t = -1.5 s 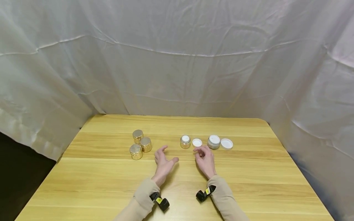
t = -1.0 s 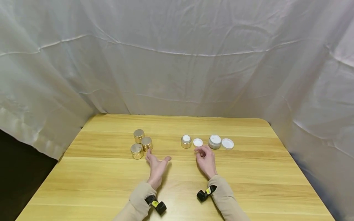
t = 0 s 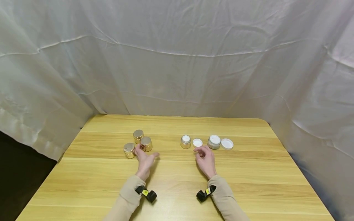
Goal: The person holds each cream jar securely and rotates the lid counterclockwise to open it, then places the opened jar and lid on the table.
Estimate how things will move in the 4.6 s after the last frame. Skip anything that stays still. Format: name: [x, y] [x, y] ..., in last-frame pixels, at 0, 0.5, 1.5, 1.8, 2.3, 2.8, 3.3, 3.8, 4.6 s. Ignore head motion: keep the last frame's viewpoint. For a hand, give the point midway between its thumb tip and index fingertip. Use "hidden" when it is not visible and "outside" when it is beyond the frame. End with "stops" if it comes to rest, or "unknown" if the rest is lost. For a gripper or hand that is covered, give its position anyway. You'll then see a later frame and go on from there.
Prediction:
gold cream jar body: [147, 146] [149, 145] [156, 144] [160, 144] [166, 145] [164, 147] [171, 145] [175, 150] [178, 155]
gold lid with white lining: [146, 141] [148, 141] [154, 141] [159, 138] [167, 138] [166, 141] [175, 141] [178, 145] [182, 151]
left hand: [150, 148] [149, 145] [158, 143] [162, 139] [164, 138] [164, 141] [170, 142] [176, 146] [179, 151]
right hand: [197, 153] [197, 153] [197, 153] [197, 153] [196, 153] [196, 153] [197, 152] [188, 144] [181, 148]

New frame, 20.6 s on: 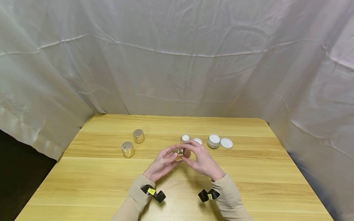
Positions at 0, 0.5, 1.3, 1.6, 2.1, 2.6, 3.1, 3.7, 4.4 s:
gold cream jar body: [179, 154] [179, 154] [179, 154] [177, 152] [177, 151] [175, 148] [170, 144] [168, 142] [161, 139]
gold lid with white lining: [184, 152] [184, 152] [185, 151] [185, 150] [186, 146] [186, 145] [185, 149] [181, 152] [173, 150]
left hand: [180, 151] [180, 151] [179, 150] [178, 149] [176, 148] [174, 147] [169, 143] [167, 141] [161, 138]
right hand: [182, 153] [185, 157] [185, 156] [185, 152] [185, 146] [186, 144] [184, 149] [179, 153] [170, 150]

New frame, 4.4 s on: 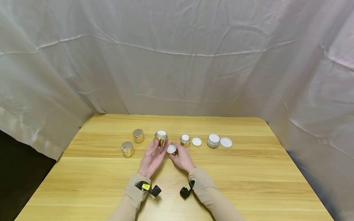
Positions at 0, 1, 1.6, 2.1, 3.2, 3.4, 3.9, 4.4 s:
gold cream jar body: [161, 138] [158, 137] [158, 139] [154, 142] [157, 142] stops
gold lid with white lining: [173, 150] [170, 143] stops
left hand: [160, 137] [157, 137] [160, 139] [158, 141] [161, 142] [160, 141] [159, 141] [156, 143]
right hand: [170, 150] [169, 142] [172, 144] [174, 151] [175, 157] stops

